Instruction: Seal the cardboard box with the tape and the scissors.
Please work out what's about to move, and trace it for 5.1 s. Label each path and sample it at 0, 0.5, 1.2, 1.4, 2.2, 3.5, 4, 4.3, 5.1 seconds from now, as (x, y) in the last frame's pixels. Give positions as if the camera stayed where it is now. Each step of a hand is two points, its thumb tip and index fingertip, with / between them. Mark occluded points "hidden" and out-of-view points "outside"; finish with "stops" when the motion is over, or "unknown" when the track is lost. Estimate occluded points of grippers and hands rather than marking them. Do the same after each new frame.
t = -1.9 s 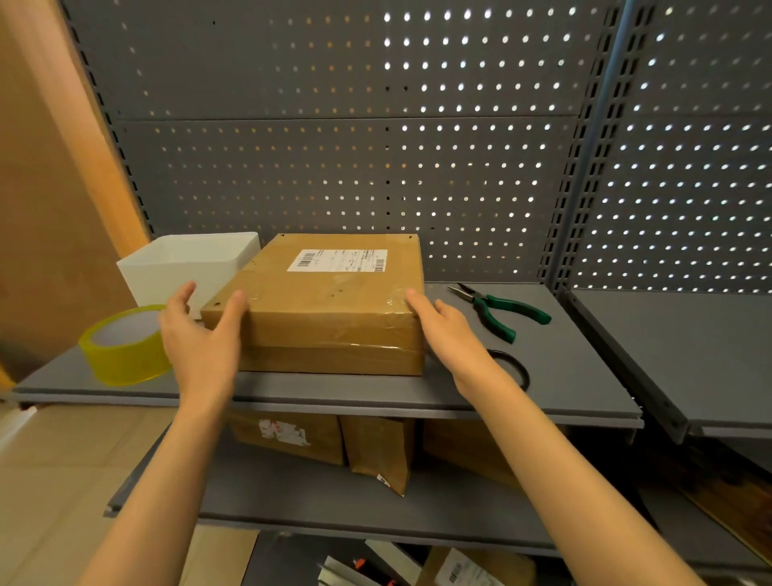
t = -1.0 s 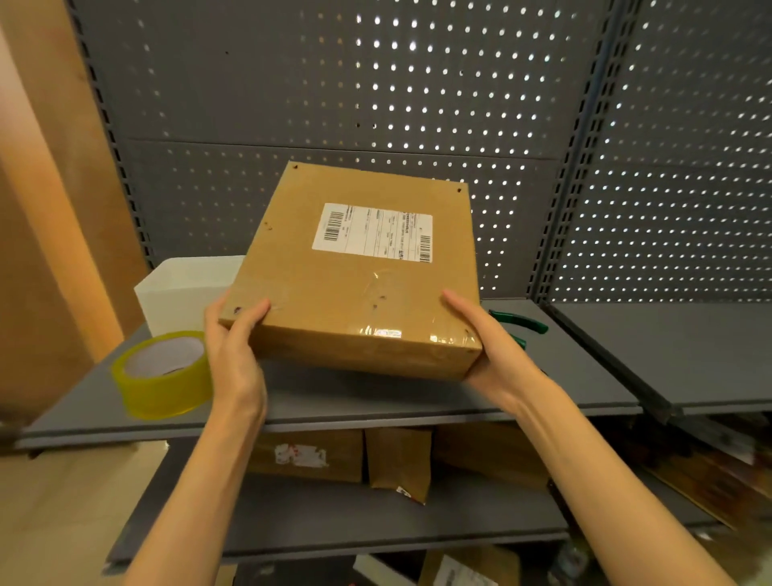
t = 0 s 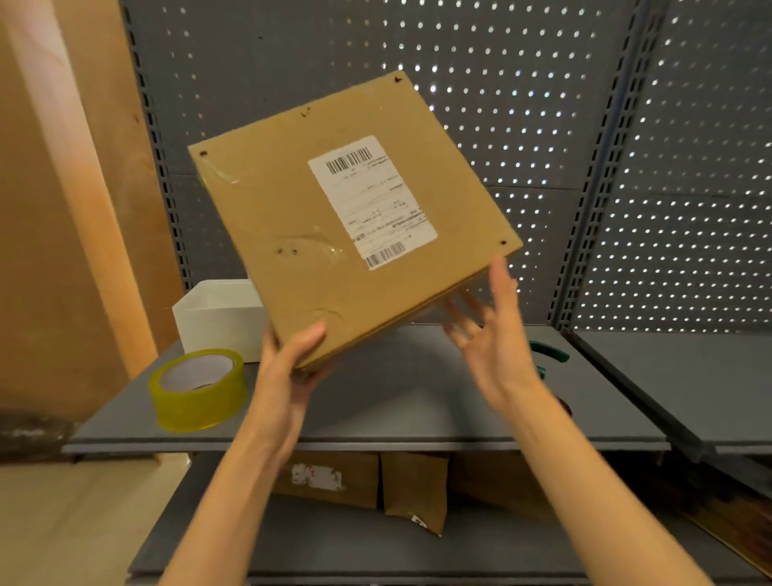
brown cardboard box with white label: (353, 217) (365, 240) (386, 203) (374, 208) (377, 336) (380, 344) (389, 346) stops
yellow roll of packing tape: (198, 389) (198, 389) (198, 389) (198, 389) (198, 389) (198, 389) (198, 389) (198, 389) (182, 353)
left hand: (327, 336)/(310, 295) (283, 325)/(289, 300) (395, 308)/(374, 286) (345, 303)/(348, 283) (269, 335)/(292, 336) (293, 327)/(289, 326) (231, 373)/(219, 366) (196, 396)/(189, 370) (200, 343)/(202, 351)
right hand: (490, 268)/(497, 258) (493, 298)/(464, 298) (386, 332)/(403, 303) (438, 318)/(443, 303) (469, 330)/(449, 326) (451, 323)/(443, 329) (375, 335)/(366, 318) (276, 346)/(272, 336) (220, 335)/(212, 322)

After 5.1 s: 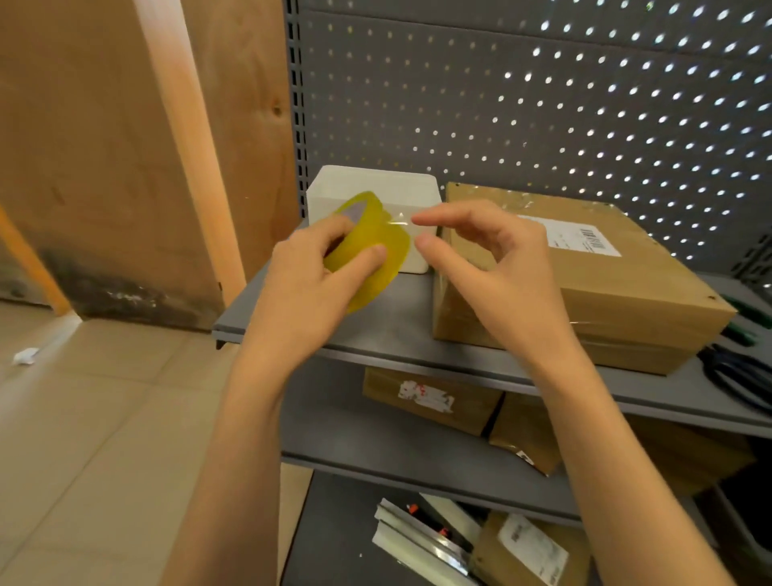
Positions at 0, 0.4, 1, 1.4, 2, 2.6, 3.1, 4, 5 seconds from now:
yellow roll of packing tape: (362, 251) (373, 279) (370, 279) (376, 280) (447, 294) (539, 363) (589, 454) (516, 421) (507, 356)
left hand: (388, 241)/(374, 251) (393, 260)/(394, 267) (391, 261)/(395, 270) (398, 258)/(400, 266) (481, 277)/(478, 273) (646, 348)/(615, 311) (653, 392)/(602, 394) (537, 341)/(545, 372) (523, 302)/(532, 307)
right hand: (418, 234)/(412, 214) (392, 238)/(382, 199) (387, 245)/(381, 216) (400, 232)/(395, 230) (454, 247)/(451, 228) (531, 269)/(519, 266) (567, 313)/(560, 307) (513, 241)/(521, 239) (467, 228)/(467, 228)

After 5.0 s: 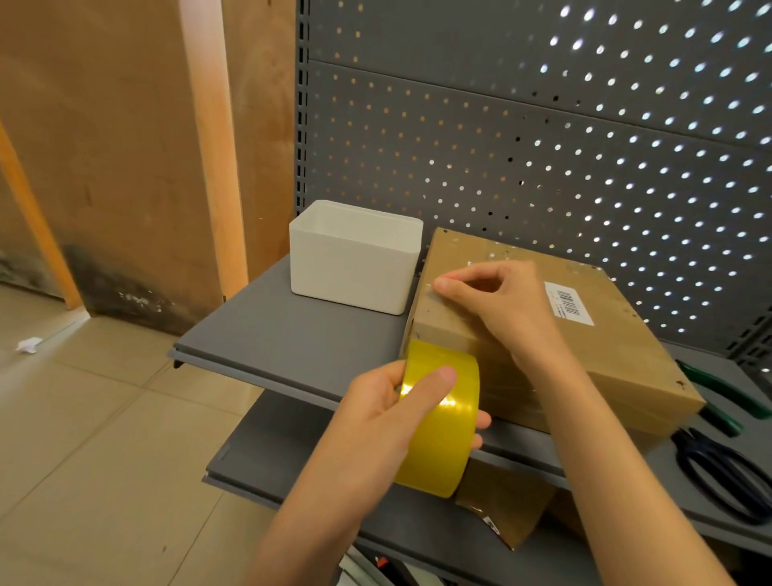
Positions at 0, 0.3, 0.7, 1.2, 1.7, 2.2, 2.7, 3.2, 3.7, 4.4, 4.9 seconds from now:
yellow roll of packing tape: (437, 418) (437, 417) (432, 411) (431, 412) (424, 432) (418, 466) (423, 483) (420, 484) (412, 483) (411, 480) (412, 474)
left hand: (456, 364)/(472, 369) (451, 364)/(469, 368) (451, 361)/(465, 358) (445, 355)/(462, 367) (441, 361)/(460, 387) (436, 397)/(450, 427) (438, 411)/(448, 458) (433, 411)/(446, 457) (440, 409)/(448, 439) (437, 409)/(445, 444) (437, 395)/(445, 433)
right hand: (432, 277)/(432, 277) (430, 283)/(440, 246) (450, 258)/(434, 255) (427, 304)/(412, 274) (416, 303)/(413, 270) (415, 302)/(414, 269) (409, 308)/(415, 269) (412, 306)/(417, 267) (415, 303)/(422, 267) (415, 303)/(421, 267) (429, 298)/(448, 253)

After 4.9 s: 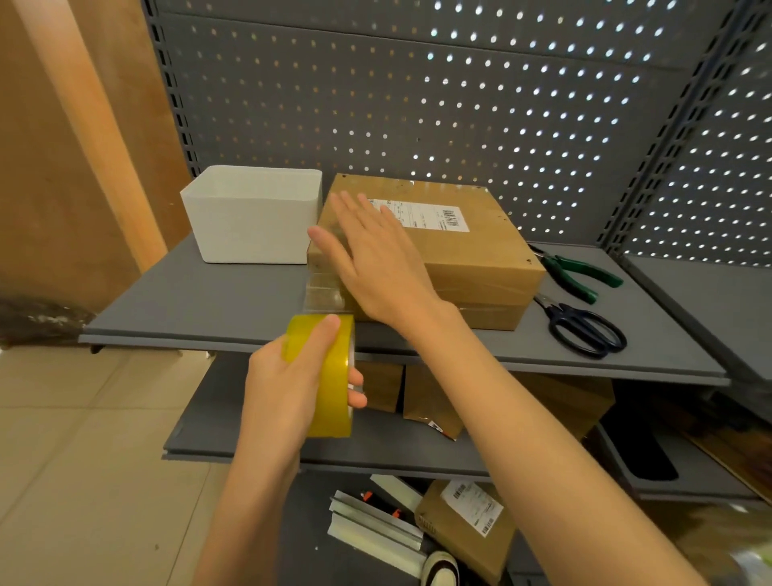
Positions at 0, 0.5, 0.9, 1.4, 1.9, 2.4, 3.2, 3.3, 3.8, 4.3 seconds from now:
dark-handled scissors: (579, 326) (579, 326) (570, 319) (498, 258) (470, 336) (439, 327) (412, 317) (411, 317) (413, 316) (411, 326)
left hand: (330, 309)/(343, 337) (329, 311)/(338, 337) (330, 313)/(339, 338) (338, 321)/(329, 339) (336, 316)/(315, 294) (330, 314)/(311, 289) (330, 300)/(326, 288) (329, 299)/(325, 290) (327, 301)/(324, 289) (325, 308)/(321, 304)
right hand: (317, 232)/(333, 191) (569, 303)/(577, 294) (572, 315)/(590, 319) (473, 276)/(505, 253) (443, 358)/(475, 324) (421, 348)/(443, 323) (399, 338)/(417, 328) (400, 336)/(420, 327) (401, 335)/(423, 330) (396, 350)/(426, 340)

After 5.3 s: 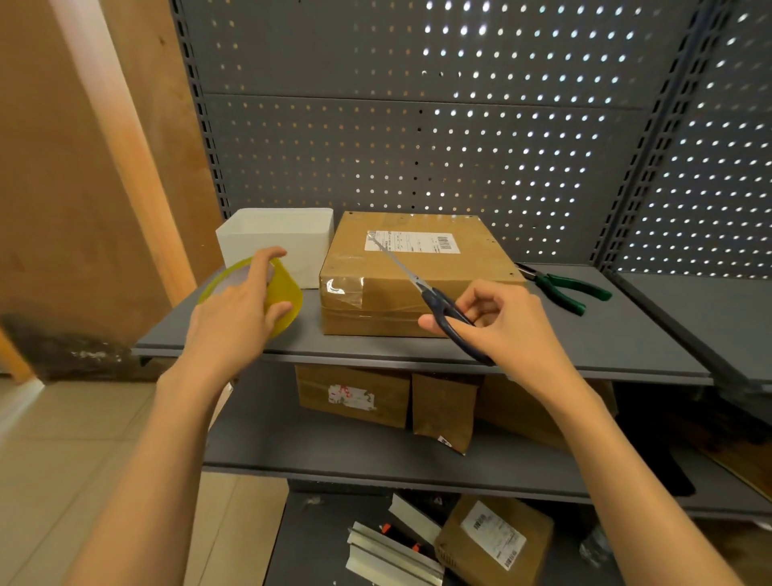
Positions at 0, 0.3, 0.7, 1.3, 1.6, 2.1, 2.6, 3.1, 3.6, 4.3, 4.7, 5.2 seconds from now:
yellow roll of packing tape: (253, 297) (261, 291) (270, 303) (272, 301) (271, 299) (261, 299) (261, 299) (261, 299) (261, 299) (261, 299) (261, 299) (268, 304)
dark-handled scissors: (439, 304) (452, 305) (486, 279) (556, 313) (545, 320) (560, 329) stops
left hand: (289, 291)/(281, 244) (290, 291)/(272, 269) (287, 317)/(278, 299) (292, 316)/(283, 299) (292, 318)/(282, 298) (346, 267)/(350, 240) (327, 252)/(343, 250) (340, 280)/(350, 253) (332, 280)/(343, 252) (329, 292)/(335, 254) (285, 307)/(278, 275) (290, 310)/(277, 300)
right hand: (420, 319)/(451, 320) (435, 320)/(465, 322) (469, 287)/(490, 293) (565, 315)/(577, 306) (551, 324)/(562, 322) (378, 261)/(372, 237) (376, 261)/(370, 253) (338, 285)/(349, 263) (338, 278)/(340, 245) (347, 295)/(340, 256) (381, 296)/(386, 255) (394, 322)/(391, 307)

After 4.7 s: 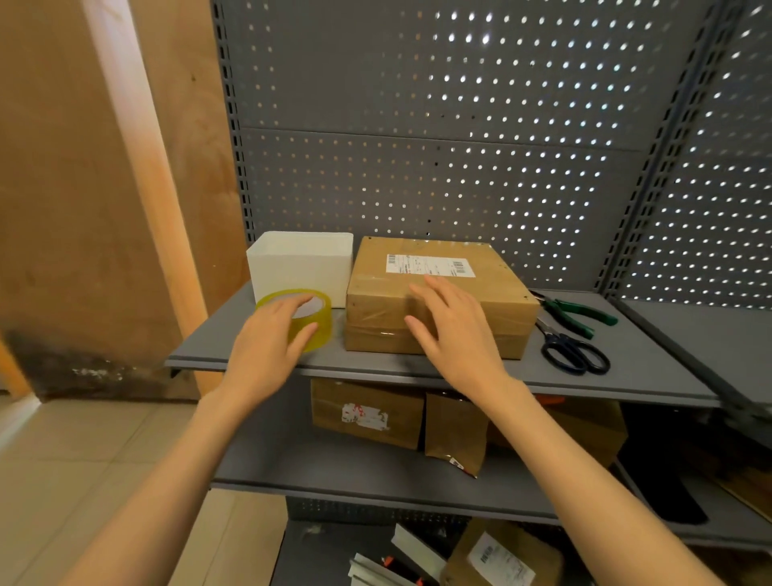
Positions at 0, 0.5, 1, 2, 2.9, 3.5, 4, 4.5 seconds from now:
yellow roll of packing tape: (296, 319) (298, 320) (314, 292) (435, 353) (457, 355) (570, 346) (593, 342) (565, 270)
left hand: (314, 323)/(308, 293) (318, 326)/(303, 317) (325, 263)/(327, 279) (444, 326)/(451, 321) (467, 331)/(468, 336) (567, 295)/(570, 319) (588, 301)/(560, 317) (592, 233)/(534, 253)
right hand: (407, 314)/(411, 276) (419, 339)/(415, 325) (392, 294)/(385, 274) (449, 286)/(435, 273) (455, 297)/(444, 294) (549, 237)/(541, 245) (522, 252)/(519, 257) (577, 243)/(572, 262)

